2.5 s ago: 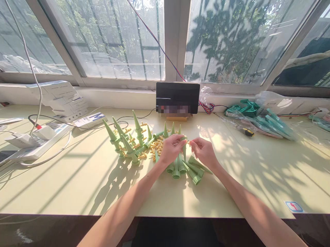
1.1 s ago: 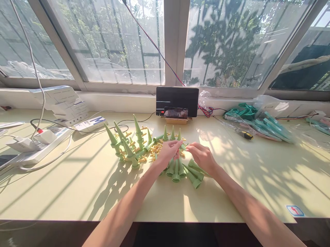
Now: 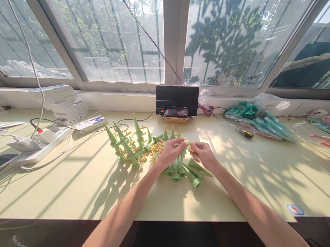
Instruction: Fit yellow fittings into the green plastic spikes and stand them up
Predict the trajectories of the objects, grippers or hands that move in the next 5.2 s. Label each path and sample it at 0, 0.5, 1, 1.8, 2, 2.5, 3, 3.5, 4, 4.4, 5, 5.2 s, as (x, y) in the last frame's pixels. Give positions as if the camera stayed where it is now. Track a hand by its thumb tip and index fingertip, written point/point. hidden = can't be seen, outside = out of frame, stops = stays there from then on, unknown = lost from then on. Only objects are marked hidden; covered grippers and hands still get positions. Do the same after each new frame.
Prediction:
small yellow fitting: (189, 148) (190, 148) (191, 149) (187, 141) (188, 143) stops
left hand: (188, 143)/(190, 141) (188, 142)/(189, 141) (189, 144)/(192, 142) (182, 137)/(184, 137) (184, 138)/(186, 139) (186, 140)/(185, 139) stops

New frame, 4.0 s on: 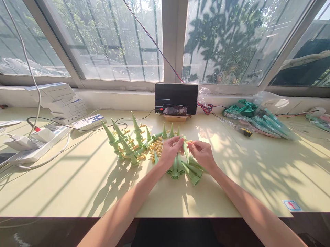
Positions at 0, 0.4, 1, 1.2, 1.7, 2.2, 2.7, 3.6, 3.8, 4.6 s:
small yellow fitting: (188, 143) (188, 143) (187, 141) (187, 142) (187, 142) (187, 141) (185, 150) hidden hidden hidden
left hand: (184, 139)/(185, 137) (186, 140)/(185, 137) (184, 138)/(185, 139) (185, 138)/(184, 138) (185, 139)/(184, 138) (184, 137)/(183, 137) (184, 145)/(183, 145) (193, 155)/(192, 158) (198, 167)/(193, 171) (199, 170)/(197, 173)
right hand: (189, 144)/(189, 151) (188, 143)/(189, 152) (187, 144)/(188, 151) (185, 145)/(188, 151) (186, 144)/(188, 151) (187, 143)/(188, 150) (195, 136)/(193, 145) (190, 132)/(190, 137) (172, 141)/(169, 142) unknown

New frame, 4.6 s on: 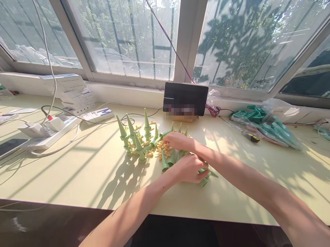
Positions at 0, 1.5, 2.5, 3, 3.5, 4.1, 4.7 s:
green plastic spike: (202, 169) (185, 144) (186, 145) (185, 143) (187, 145) stops
left hand: (206, 171)/(204, 173) (191, 141)/(190, 144) (192, 143)/(191, 144) (187, 134)/(185, 134) (190, 135)/(188, 136) (191, 137)/(191, 137) (192, 138)/(192, 138)

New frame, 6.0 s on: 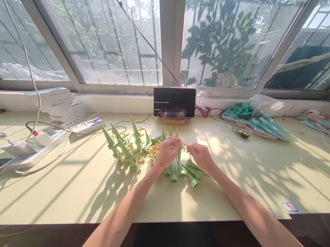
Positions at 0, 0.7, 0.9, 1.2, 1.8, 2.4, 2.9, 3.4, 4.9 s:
left hand: (182, 142)/(183, 142) (183, 142)/(184, 142) (182, 141)/(183, 141) (182, 142)/(182, 142) (181, 141)/(182, 142) (181, 141)/(182, 141) (187, 149)/(184, 141) stops

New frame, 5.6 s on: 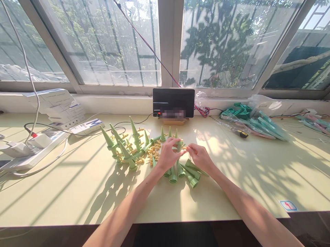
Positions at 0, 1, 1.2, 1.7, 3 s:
left hand: (186, 151)/(183, 141) (180, 142)/(179, 140) (176, 140)/(174, 140) (174, 143)/(172, 144) (175, 140)/(176, 142)
right hand: (188, 147)/(190, 154) (192, 142)/(190, 149) (194, 140)/(193, 148) (188, 147)/(190, 154) (186, 156)/(190, 152)

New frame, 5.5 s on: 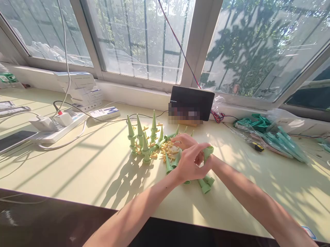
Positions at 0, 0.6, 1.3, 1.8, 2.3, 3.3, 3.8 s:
green plastic spike: (206, 154) (204, 152) (195, 142) (194, 144) (195, 146) (195, 149) (194, 150)
left hand: (208, 158)/(212, 148) (207, 157)/(210, 146) (199, 144)/(199, 135) (199, 141)/(195, 136) (198, 137)/(197, 135) (199, 140)/(197, 138) (198, 141)/(197, 139)

